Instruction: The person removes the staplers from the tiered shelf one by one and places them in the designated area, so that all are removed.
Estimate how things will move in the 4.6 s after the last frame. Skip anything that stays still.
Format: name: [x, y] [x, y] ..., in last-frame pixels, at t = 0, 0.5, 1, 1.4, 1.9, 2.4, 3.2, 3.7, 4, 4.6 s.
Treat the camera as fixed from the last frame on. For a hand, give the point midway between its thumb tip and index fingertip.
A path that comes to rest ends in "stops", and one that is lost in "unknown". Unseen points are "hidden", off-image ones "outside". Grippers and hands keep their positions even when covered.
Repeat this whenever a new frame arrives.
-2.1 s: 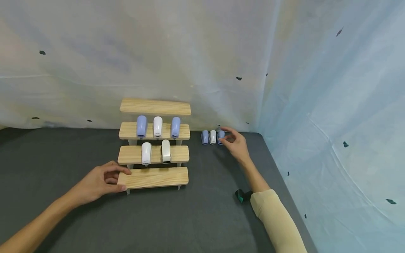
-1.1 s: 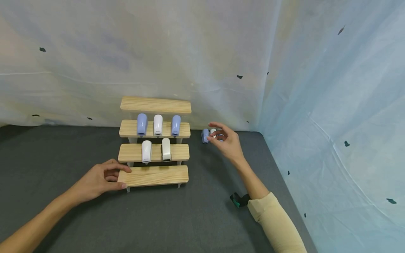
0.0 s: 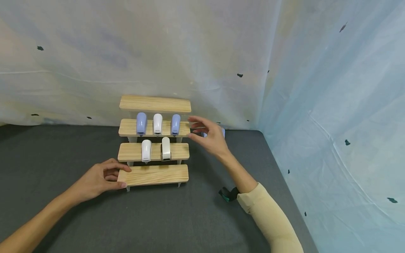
light blue mini stapler: [175, 124] [175, 124] [175, 124] [175, 125] [177, 126] [186, 128] [200, 134] [204, 138] [207, 139] [209, 145]
right hand: [185, 126] [177, 125] [174, 124] [172, 125] [174, 127] [183, 128] [199, 135] [203, 139] [206, 140] [207, 145]

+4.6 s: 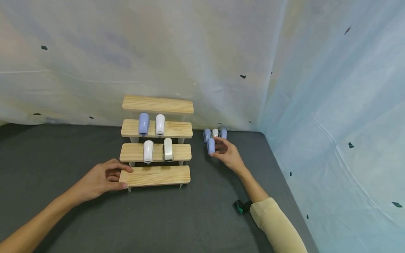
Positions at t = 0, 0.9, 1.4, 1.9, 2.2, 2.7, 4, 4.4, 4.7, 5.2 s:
right hand: [209, 146] [208, 149] [208, 149] [211, 144] [212, 141] [209, 136] [194, 125] [185, 124] [177, 124] [168, 123]

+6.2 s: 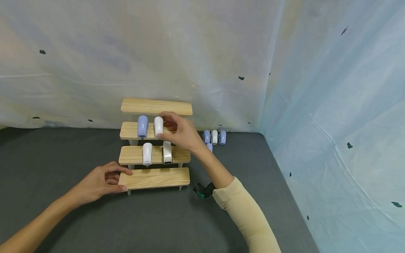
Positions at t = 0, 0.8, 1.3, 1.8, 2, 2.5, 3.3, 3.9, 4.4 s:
white mini stapler: [159, 126] [158, 127] [163, 128] [175, 129] [181, 129] [195, 130] [212, 137] [215, 143] [217, 146]
right hand: [154, 125] [154, 128] [159, 128] [172, 129] [178, 129] [193, 130] [209, 137] [213, 143] [215, 146]

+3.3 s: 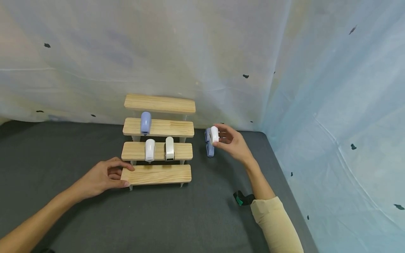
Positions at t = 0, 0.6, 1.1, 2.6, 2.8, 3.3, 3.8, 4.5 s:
white mini stapler: [215, 135] [218, 141] [219, 144] [218, 148] stops
right hand: [211, 135] [215, 141] [217, 144] [216, 148] [216, 148] [218, 147] [220, 142] [211, 133]

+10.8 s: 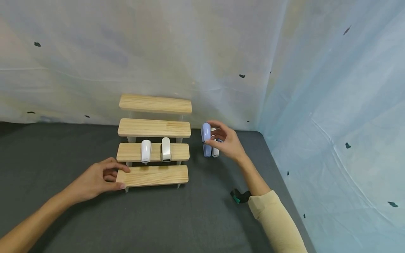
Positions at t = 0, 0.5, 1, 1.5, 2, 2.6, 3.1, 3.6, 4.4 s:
light blue mini stapler: [206, 132] [216, 135] [222, 140] [224, 144] [225, 147] [224, 148] stops
right hand: [204, 132] [214, 135] [220, 140] [222, 144] [223, 147] [222, 149] [222, 149] [227, 145] [221, 141]

